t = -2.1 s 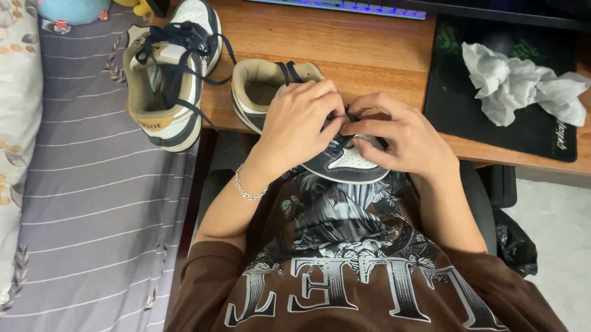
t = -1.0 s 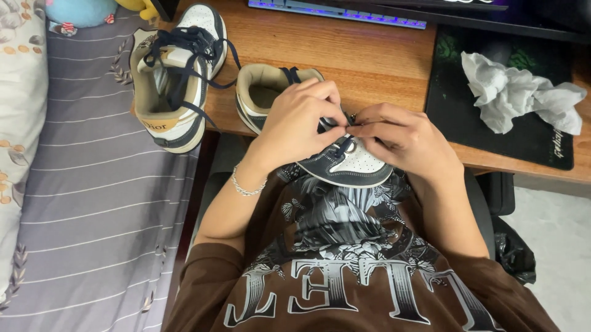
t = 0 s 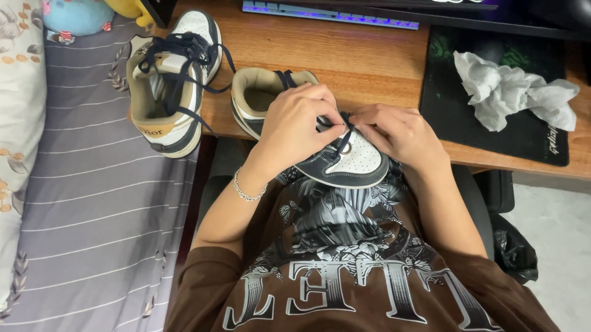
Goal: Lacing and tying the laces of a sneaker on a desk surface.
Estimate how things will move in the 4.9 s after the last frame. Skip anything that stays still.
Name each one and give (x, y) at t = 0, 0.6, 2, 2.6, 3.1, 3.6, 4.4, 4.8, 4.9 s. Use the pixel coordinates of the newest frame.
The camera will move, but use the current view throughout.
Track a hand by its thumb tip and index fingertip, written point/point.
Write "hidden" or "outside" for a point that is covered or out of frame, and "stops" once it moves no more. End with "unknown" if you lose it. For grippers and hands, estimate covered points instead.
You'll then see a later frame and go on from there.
navy shoelace: (346, 136) (347, 136) (344, 140) (342, 141) (338, 145) (338, 144) (340, 149) (344, 146) (344, 146)
left hand: (340, 128)/(337, 127) (340, 136)/(334, 135) (343, 132)/(335, 127) (336, 132)/(333, 130) (336, 132)/(333, 129) (338, 130)/(333, 129) (349, 133)/(350, 132) (351, 126)/(347, 131) (353, 127)/(349, 129)
right hand: (352, 123)/(354, 127) (350, 126)/(348, 126) (347, 139)/(352, 143) (347, 139)/(350, 141) (347, 152)/(347, 152) (343, 149)/(348, 156) (353, 155)/(346, 152) (354, 138)/(359, 144) (354, 138)/(359, 144)

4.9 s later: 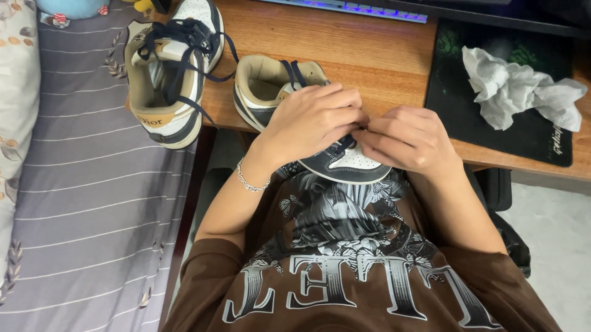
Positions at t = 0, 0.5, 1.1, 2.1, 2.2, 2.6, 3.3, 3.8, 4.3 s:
left hand: (358, 120)/(354, 123) (352, 120)/(350, 121) (346, 124)/(336, 127) (344, 125)/(337, 123) (347, 125)/(340, 124) (344, 122)/(336, 125) (336, 125)/(322, 130) (343, 129)/(334, 127) (344, 126)/(338, 125)
right hand: (359, 132)/(363, 138) (357, 131)/(367, 137) (357, 134)/(365, 135) (357, 126)/(367, 136) (360, 126)/(368, 134) (363, 128)/(364, 135) (359, 133)/(358, 128) (356, 120)/(361, 122) (364, 117)/(359, 122)

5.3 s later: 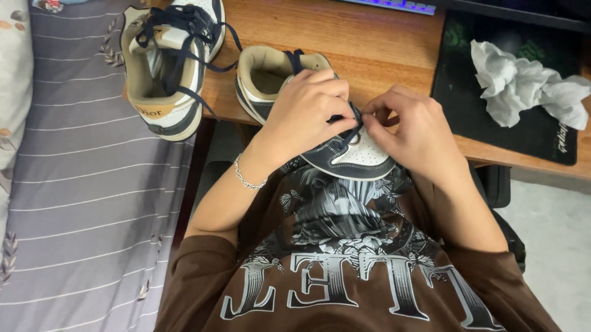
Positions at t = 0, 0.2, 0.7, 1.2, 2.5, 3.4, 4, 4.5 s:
left hand: (354, 118)/(344, 121) (353, 119)/(343, 114) (355, 117)/(344, 109) (356, 111)/(348, 116) (353, 107)/(346, 114) (352, 118)/(344, 114) (349, 112)/(341, 113) (350, 98)/(342, 98)
right hand: (366, 117)/(370, 112) (363, 114)/(367, 114) (377, 110)/(366, 120) (369, 112)/(373, 108) (374, 120)/(372, 109) (368, 119)/(371, 116) (363, 121)/(366, 112) (359, 115)/(361, 111)

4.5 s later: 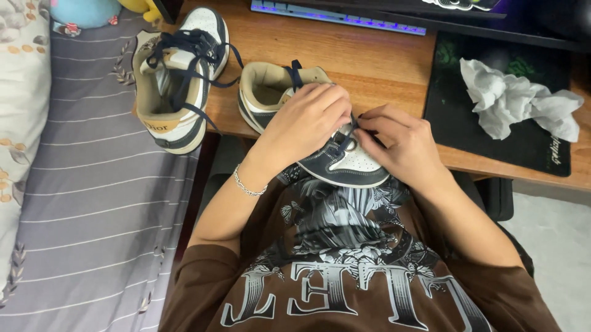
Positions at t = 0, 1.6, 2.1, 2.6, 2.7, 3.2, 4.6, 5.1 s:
navy and white sneaker: (316, 125) (312, 109) (310, 112) (312, 111) stops
navy shoelace: (349, 134) (378, 110) (374, 108) (370, 106) (368, 114) (331, 126) (378, 124) (366, 119)
left hand: (347, 115)/(340, 115) (287, 74)/(280, 59) (321, 116)/(297, 103) (316, 98)/(306, 102) (326, 102)/(297, 93) (313, 95)/(310, 96) (320, 134)/(326, 123) (329, 124)/(330, 92)
right hand: (355, 130)/(358, 127) (574, 57)/(563, 64) unknown

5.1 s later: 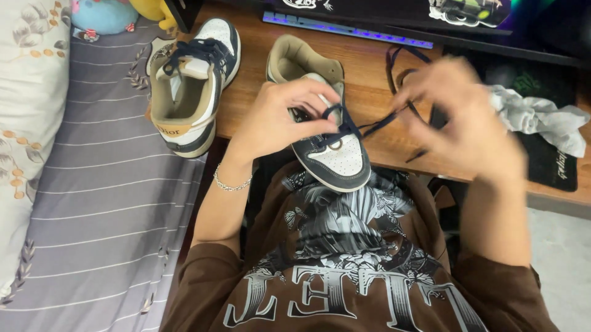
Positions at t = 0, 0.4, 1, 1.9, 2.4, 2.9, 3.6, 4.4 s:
navy shoelace: (374, 127) (357, 110) (385, 115) (383, 114) (362, 105) (372, 119) (377, 126) (377, 127)
left hand: (338, 131)/(340, 100) (352, 129)/(347, 98) (355, 133)/(358, 132) (339, 136)/(344, 139) (329, 122)/(335, 125) (356, 140)/(360, 141) (343, 147)/(332, 157) (307, 164)/(294, 165)
right hand: (397, 123)/(394, 102) (332, 137)/(331, 137) (505, 56)/(467, 76) (520, 32)/(494, 65) (407, 113)/(406, 140) (367, 131)/(353, 116) (419, 98)/(408, 107) (541, 59)/(512, 57)

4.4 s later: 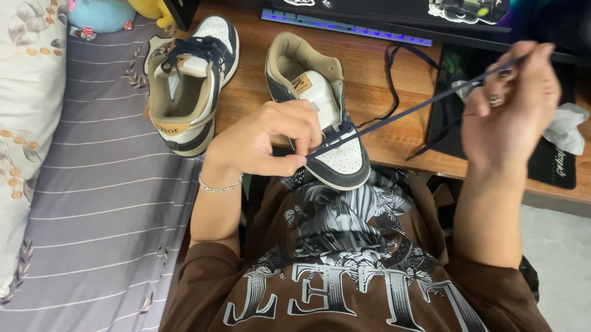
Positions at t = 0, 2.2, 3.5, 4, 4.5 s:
navy shoelace: (379, 124) (356, 194) (369, 120) stops
left hand: (308, 161)/(295, 162) (339, 117)/(354, 109) (351, 111)/(342, 106) (343, 112)/(330, 111) (339, 118)/(333, 116)
right hand: (544, 54)/(515, 52) outside/(576, 127) (354, 106)/(361, 103) (353, 110)/(357, 116) (348, 113)/(350, 120)

